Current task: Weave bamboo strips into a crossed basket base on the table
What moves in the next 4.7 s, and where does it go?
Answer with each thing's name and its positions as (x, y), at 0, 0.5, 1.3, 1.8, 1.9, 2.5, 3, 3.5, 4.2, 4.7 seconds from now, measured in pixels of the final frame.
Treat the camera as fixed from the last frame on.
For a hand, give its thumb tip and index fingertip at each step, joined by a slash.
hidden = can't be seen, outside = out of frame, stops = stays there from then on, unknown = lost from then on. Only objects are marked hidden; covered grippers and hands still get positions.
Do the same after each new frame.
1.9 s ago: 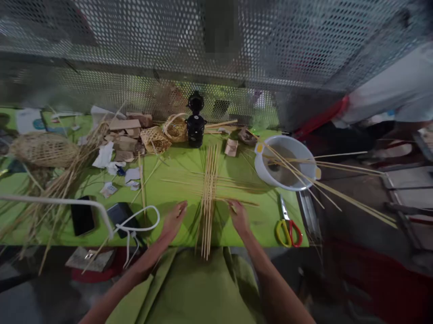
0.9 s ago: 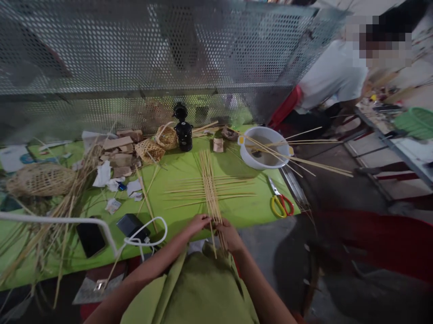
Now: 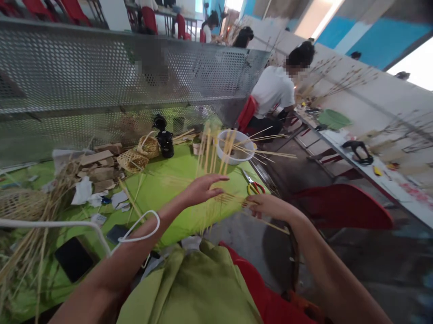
woven bamboo strip base: (211, 192) (205, 199) (204, 199) (200, 198) (199, 197) (199, 194) (203, 193) (205, 195) stops
red and yellow scissors: (253, 185) (253, 185) (253, 185) (254, 185) (254, 185) (252, 187) (243, 178) (249, 178) (258, 177) (255, 182)
left hand: (223, 191)/(229, 179) (236, 182)/(229, 185) (233, 186)/(232, 185) (227, 176)/(223, 178) (225, 176)/(221, 177) (222, 173)/(218, 173) (227, 172)/(222, 174) (231, 177)/(230, 177) (230, 170)/(226, 173) (234, 177)/(229, 181)
right hand: (252, 210)/(249, 212) (271, 151)/(278, 127) (233, 168)/(227, 167) (251, 189)/(251, 183) (254, 193)/(254, 185) (254, 191)/(255, 184) (239, 178)/(241, 175) unknown

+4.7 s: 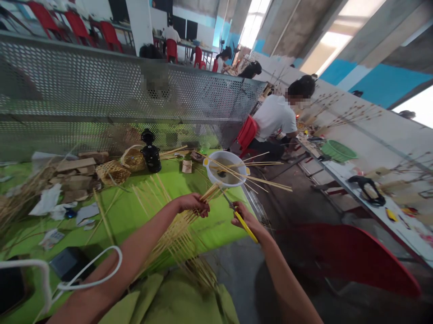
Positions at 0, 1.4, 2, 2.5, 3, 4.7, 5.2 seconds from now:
woven bamboo strip base: (178, 227) (177, 229) (179, 229) (178, 229) (183, 226) (192, 210) (173, 207)
red and yellow scissors: (239, 216) (242, 223) (241, 226) (239, 225) (231, 207) (242, 225) (242, 225)
left hand: (212, 209)/(208, 212) (215, 208)/(211, 220) (215, 216)/(211, 224) (217, 214)/(212, 226) (219, 202)/(217, 206) (174, 216)/(174, 219) (154, 203)/(153, 205)
right hand: (229, 220)/(231, 208) (233, 223)/(235, 217) (232, 227)/(235, 222) (230, 226)/(235, 225) (222, 205)/(229, 201) (221, 232)/(222, 235) (189, 244)/(187, 244)

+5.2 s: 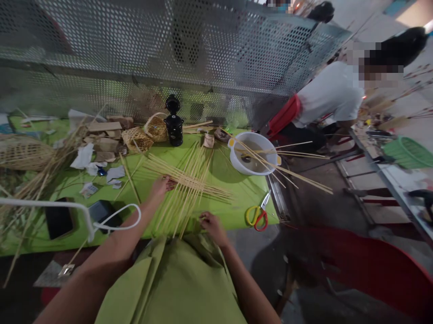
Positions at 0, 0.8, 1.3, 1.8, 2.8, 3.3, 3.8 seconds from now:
woven bamboo strip base: (190, 183) (188, 189) (199, 187) (197, 186) (203, 182) (205, 178) (201, 189)
right hand: (202, 220)/(200, 219) (222, 205)/(218, 199) (227, 206)/(223, 204) (231, 194)/(227, 187) (210, 185)/(204, 182) (213, 186)/(206, 185) (207, 196)/(208, 198)

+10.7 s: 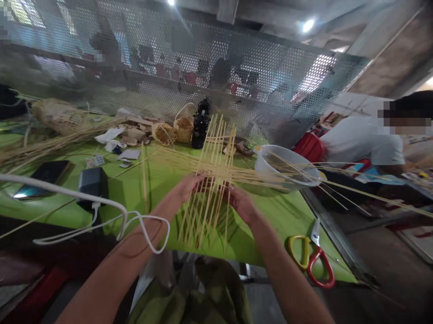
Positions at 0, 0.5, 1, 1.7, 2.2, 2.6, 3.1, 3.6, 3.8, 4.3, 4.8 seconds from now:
woven bamboo strip base: (214, 173) (215, 176) (216, 188) (213, 200) (214, 201) (213, 201) (217, 199) (214, 202) stops
right hand: (227, 186)/(222, 185) (233, 170)/(230, 171) (222, 179)/(220, 180) (217, 193)/(216, 193) (218, 193)/(216, 194) (219, 192)/(216, 195) (233, 190)/(230, 191) (230, 194)/(229, 197) (230, 193)/(230, 197) (228, 194)/(225, 194) (220, 198)/(219, 195)

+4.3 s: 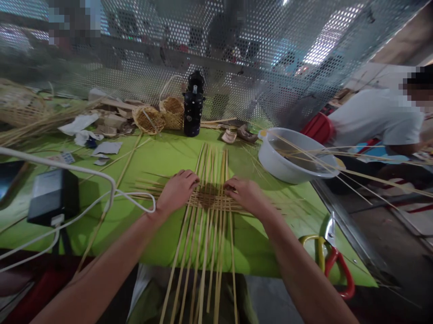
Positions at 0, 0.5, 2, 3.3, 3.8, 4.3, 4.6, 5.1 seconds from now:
left hand: (197, 183)/(198, 184) (200, 189)/(199, 188) (199, 188)/(200, 190) (209, 188)/(213, 189) (212, 187)/(214, 191) (211, 186)/(214, 190) (211, 187)/(214, 190) (213, 191)/(217, 189)
right hand: (227, 191)/(224, 191) (218, 196)/(217, 192) (222, 192)/(220, 195) (232, 192)/(227, 193) (231, 190)/(227, 195) stops

